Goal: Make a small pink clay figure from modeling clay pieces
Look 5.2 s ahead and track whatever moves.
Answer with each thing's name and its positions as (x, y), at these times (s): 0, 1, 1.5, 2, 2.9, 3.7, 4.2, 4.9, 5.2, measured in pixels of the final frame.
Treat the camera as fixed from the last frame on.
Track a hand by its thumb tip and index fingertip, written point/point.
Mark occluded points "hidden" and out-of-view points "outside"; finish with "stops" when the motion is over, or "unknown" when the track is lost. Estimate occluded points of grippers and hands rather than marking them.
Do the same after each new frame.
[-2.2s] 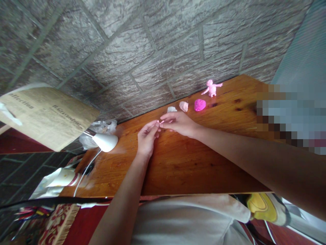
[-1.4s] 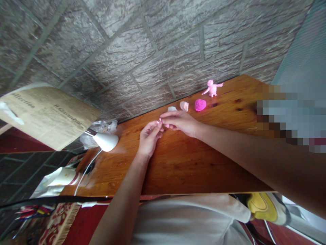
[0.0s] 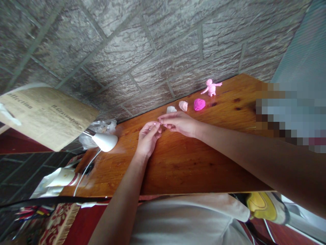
right hand: (158, 123)/(157, 120) (159, 123)/(159, 121) (159, 122)/(159, 120) (157, 123)/(161, 126) (156, 130)/(156, 128) (156, 123)/(158, 123) stops

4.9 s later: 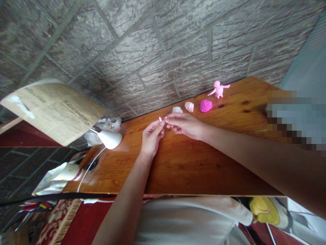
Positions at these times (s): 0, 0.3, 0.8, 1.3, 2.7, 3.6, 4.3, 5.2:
left hand: (166, 123)/(164, 120) (166, 123)/(164, 120) (163, 121)/(163, 122) (163, 120)/(163, 124) (166, 123)/(163, 122) (167, 123)/(166, 121) (165, 122)/(166, 127) (163, 120)/(165, 126)

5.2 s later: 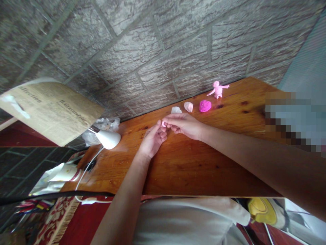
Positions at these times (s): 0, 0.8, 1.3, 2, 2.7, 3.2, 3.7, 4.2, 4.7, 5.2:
left hand: (162, 120)/(164, 126) (163, 122)/(165, 126) (166, 124)/(166, 126) (166, 124)/(166, 127) (166, 124)/(166, 127) (166, 124)/(166, 128) (168, 124)/(167, 127) (167, 123)/(167, 127) (168, 124)/(167, 127) (161, 120)/(162, 123)
right hand: (162, 121)/(164, 124) (162, 124)/(164, 125) (162, 122)/(163, 121) (162, 122)/(163, 124) (165, 123)/(164, 119) (165, 122)/(164, 118) (165, 121)/(164, 119) (165, 120)/(164, 118) (165, 121)/(164, 119) (162, 128)/(159, 126)

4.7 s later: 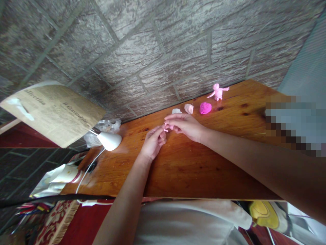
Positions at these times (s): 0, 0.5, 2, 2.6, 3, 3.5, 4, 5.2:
left hand: (168, 126)/(168, 129) (162, 122)/(163, 125) (170, 127)/(169, 129) (168, 126)/(168, 128) stops
right hand: (165, 123)/(165, 121) (162, 130)/(160, 128) (168, 124)/(165, 125) (169, 123)/(166, 126) (169, 126)/(165, 127) (170, 127)/(166, 129) (168, 124)/(164, 125) (167, 125)/(165, 128)

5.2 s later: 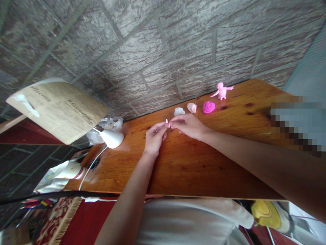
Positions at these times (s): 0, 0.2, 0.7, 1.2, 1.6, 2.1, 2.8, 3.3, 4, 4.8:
right hand: (170, 124)/(168, 127) (170, 124)/(167, 126) (170, 126)/(167, 126) (169, 127)/(167, 128) (169, 127)/(167, 127) (170, 127)/(167, 127) (169, 131)/(167, 131) (169, 130)/(167, 131) (168, 128)/(168, 131) (166, 125)/(168, 130)

